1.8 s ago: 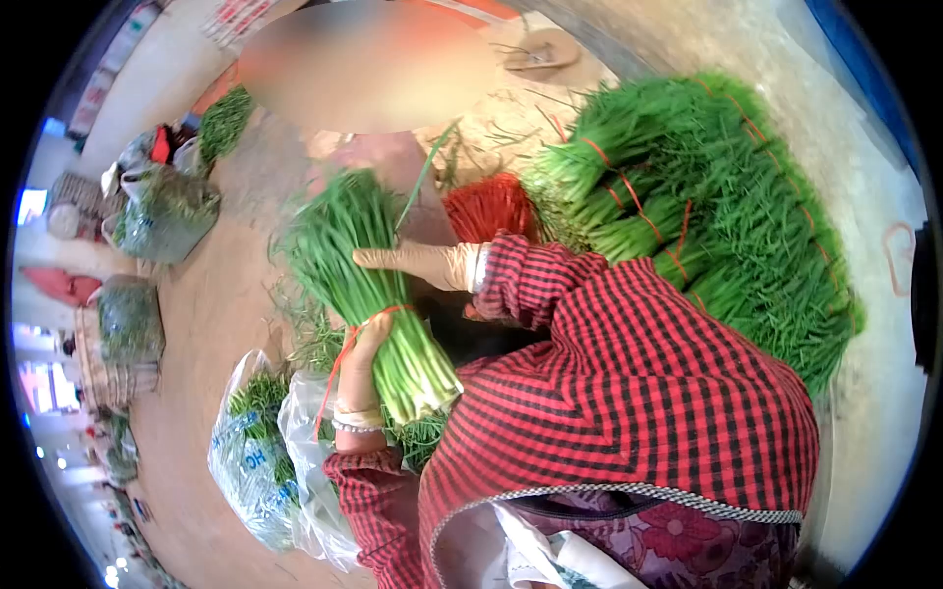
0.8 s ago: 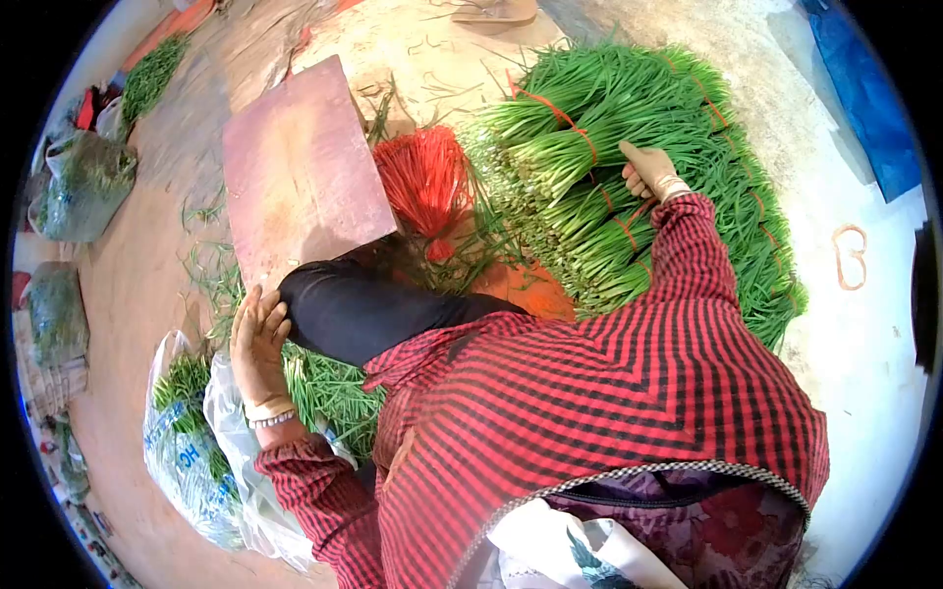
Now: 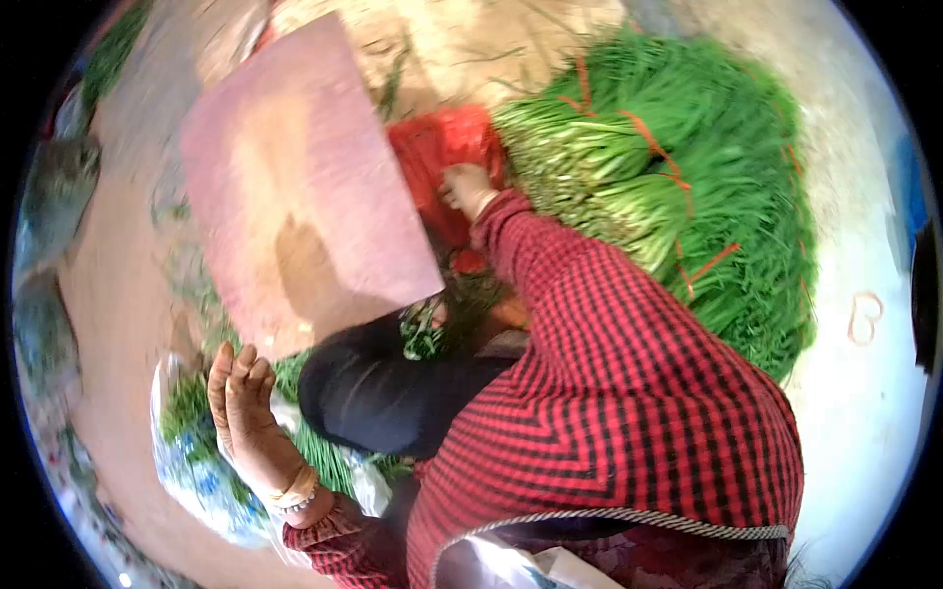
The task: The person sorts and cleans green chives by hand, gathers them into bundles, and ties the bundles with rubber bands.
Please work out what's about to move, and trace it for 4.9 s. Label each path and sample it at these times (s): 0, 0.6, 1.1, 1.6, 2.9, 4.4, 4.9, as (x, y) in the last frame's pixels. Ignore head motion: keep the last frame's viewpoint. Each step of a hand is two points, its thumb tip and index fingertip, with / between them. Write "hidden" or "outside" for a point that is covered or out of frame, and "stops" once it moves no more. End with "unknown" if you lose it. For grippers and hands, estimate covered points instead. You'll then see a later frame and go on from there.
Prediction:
red tie band: hidden (537, 265) (400, 192) (256, 277) hidden hidden hidden
small bunch of green chives: hidden hidden (352, 466) (352, 466) (202, 480) hidden (258, 285)
left hand: (230, 383)/(226, 347) (539, 275)/(527, 270) (393, 259)/(414, 253) (301, 410)/(290, 403) outside (396, 550)/(403, 539) (406, 543)/(405, 538)
right hand: (441, 170)/(438, 171) (547, 275)/(538, 267) (500, 243)/(496, 230) (539, 270)/(535, 264) (253, 562)/(214, 554) (369, 531)/(360, 522) (408, 534)/(386, 535)

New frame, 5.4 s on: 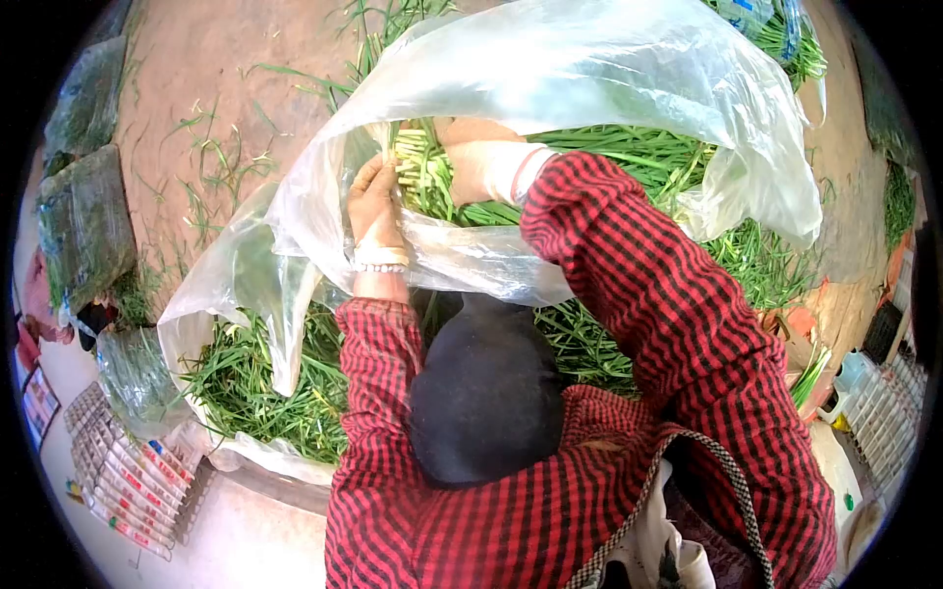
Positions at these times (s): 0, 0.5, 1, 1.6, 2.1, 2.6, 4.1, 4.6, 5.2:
large bunch of green chives: (508, 169) (515, 182) (540, 178) (731, 304) outside (705, 462) (760, 391) (785, 431) (744, 489)
left hand: (390, 162)/(392, 154) (411, 141)/(441, 126) (466, 132)/(481, 106) (474, 176)/(453, 137) unknown
right hand: (445, 193)/(439, 146) (541, 188)/(530, 186) (525, 188)/(542, 124) (807, 339)/(856, 270) unknown

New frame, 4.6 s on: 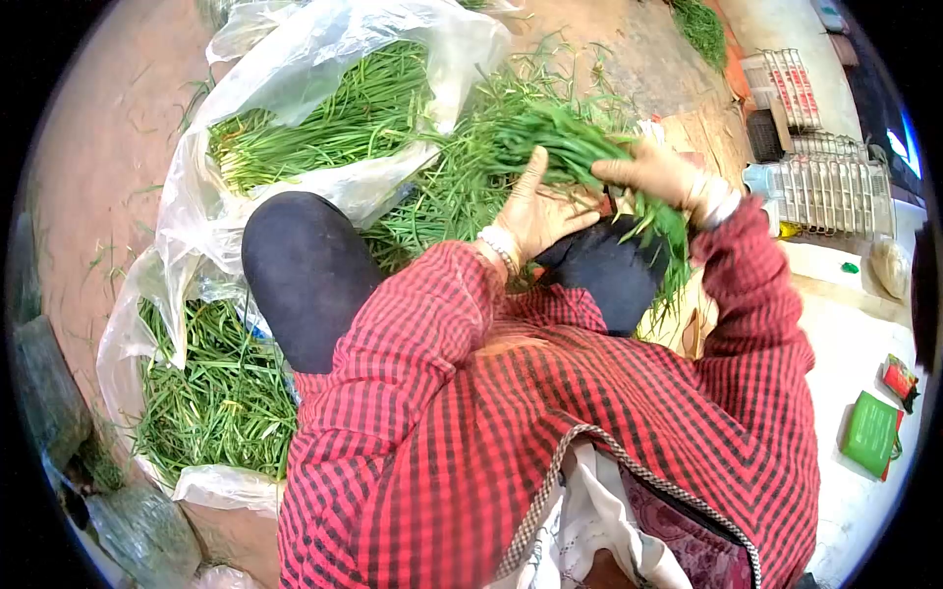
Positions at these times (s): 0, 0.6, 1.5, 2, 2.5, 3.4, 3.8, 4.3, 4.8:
large bunch of green chives: (582, 147) (570, 198) (428, 261) (438, 279) (477, 324) (469, 269) (474, 258) (452, 272) (487, 267)
left hand: (538, 148)/(590, 168) (568, 267)/(574, 260) (427, 380)/(414, 316) (427, 384)/(422, 329) (470, 406)/(477, 356) (437, 387)/(432, 306) (444, 364)/(430, 283) (427, 391)/(414, 319) (441, 371)/(433, 299)
right hand: (596, 172)/(595, 166) (612, 163)/(566, 153) (579, 217)/(572, 147) (589, 150)/(581, 130) (469, 259)/(451, 240) (622, 125)/(612, 121) (527, 222)/(524, 196) (698, 146)/(677, 139) (532, 205)/(528, 180)

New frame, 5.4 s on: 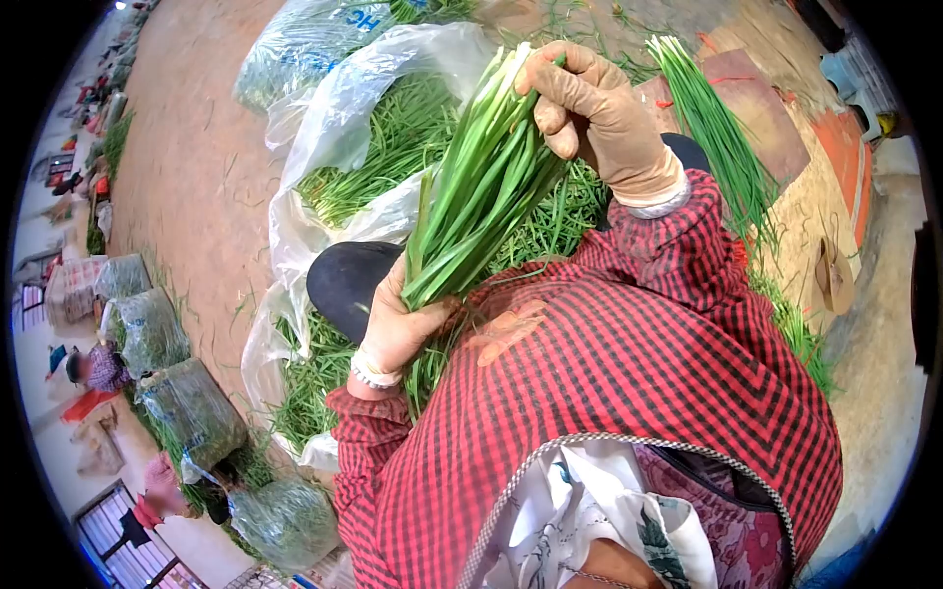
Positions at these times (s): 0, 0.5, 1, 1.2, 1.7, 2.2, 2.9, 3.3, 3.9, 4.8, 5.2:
large bunch of green chives: (471, 199) (425, 223) (443, 217) (453, 222) (480, 236) (456, 229) (468, 236) (476, 237) (418, 215) (438, 223) (442, 231)
left hand: (453, 305)/(443, 246) (426, 311)/(417, 267) (435, 315)/(427, 272) (445, 315)/(439, 274) (472, 320)/(474, 273) (445, 323)/(440, 288) (465, 320)/(463, 278) (466, 321)/(465, 275) (428, 302)/(414, 273) (435, 323)/(427, 289) (428, 336)/(421, 305)
right hand: (546, 66)/(526, 86) (540, 90)/(531, 64) (478, 140)/(471, 108) (489, 156)/(476, 120) (514, 165)/(509, 153) (602, 74)/(602, 56) (497, 180)/(491, 150) (509, 162)/(499, 152) (503, 156)/(501, 156) (499, 170)/(495, 158) (526, 115)/(528, 101)

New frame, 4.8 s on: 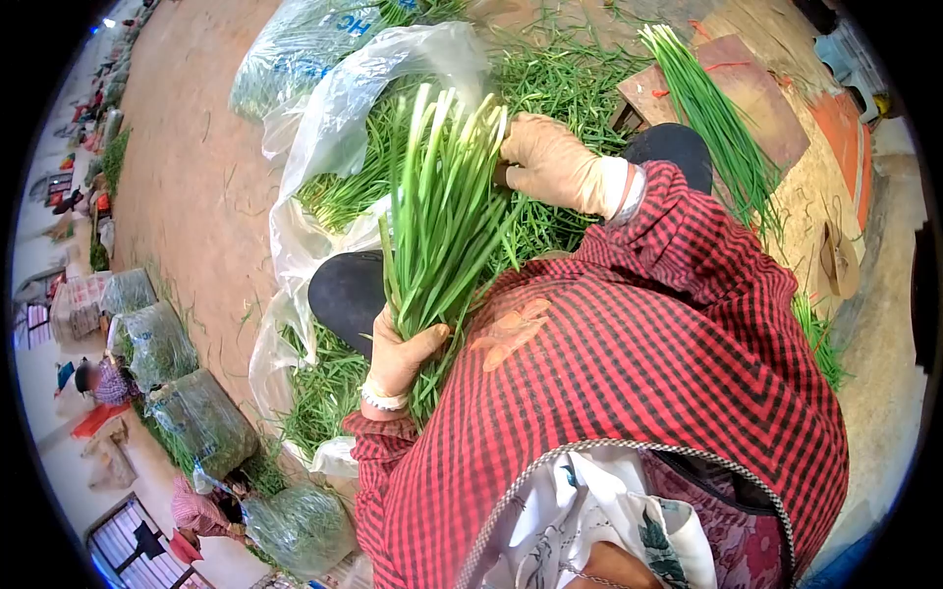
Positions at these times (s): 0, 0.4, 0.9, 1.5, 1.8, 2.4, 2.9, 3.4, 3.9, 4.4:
large bunch of green chives: (439, 228) (444, 236) (415, 233) (443, 233) (447, 223) (402, 225) (501, 110) (559, 100) (565, 104) (551, 106)
left hand: (441, 328)/(431, 294) (434, 341)/(426, 310) (406, 336)/(408, 301) (437, 330)/(434, 293) (446, 327)/(441, 281) (419, 323)/(411, 285) (539, 205)/(484, 134) (460, 96)/(434, 70) (405, 174)/(427, 174) (447, 123)/(456, 118)
right hand: (498, 172)/(494, 160) (522, 115)/(523, 101) (561, 74)/(565, 58) (493, 165)/(485, 153) (498, 147)/(490, 126) (557, 101)/(564, 77) (483, 123)/(465, 112) (555, 142)/(537, 131) (574, 137)/(549, 125) (570, 155)/(536, 136)

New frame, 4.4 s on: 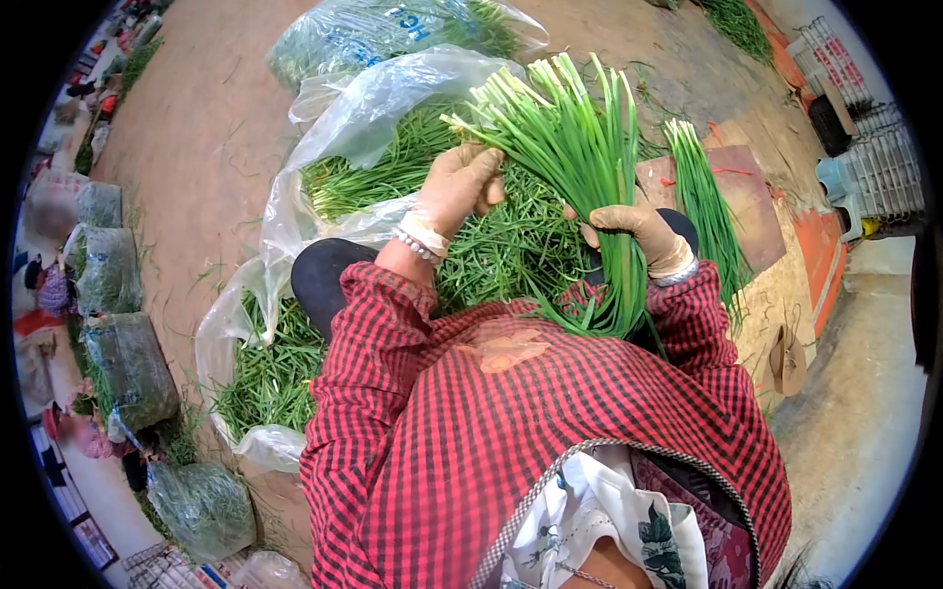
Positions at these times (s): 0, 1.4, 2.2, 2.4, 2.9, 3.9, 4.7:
large bunch of green chives: (592, 169) (627, 181) (547, 220) (532, 229) (542, 171) (653, 204) (762, 212)
left hand: (501, 153)/(505, 151) (302, 155)/(302, 155) (495, 147)/(508, 105) (486, 154)/(514, 107) (582, 61)/(577, 30) (577, 251)/(578, 244) (460, 179)/(460, 177)
right hand: (597, 215)/(569, 190) (636, 237)/(604, 196) (568, 236)/(538, 201) (536, 243)/(512, 244) (471, 121)/(462, 9) (728, 138)/(710, 118) (755, 177)/(756, 169)

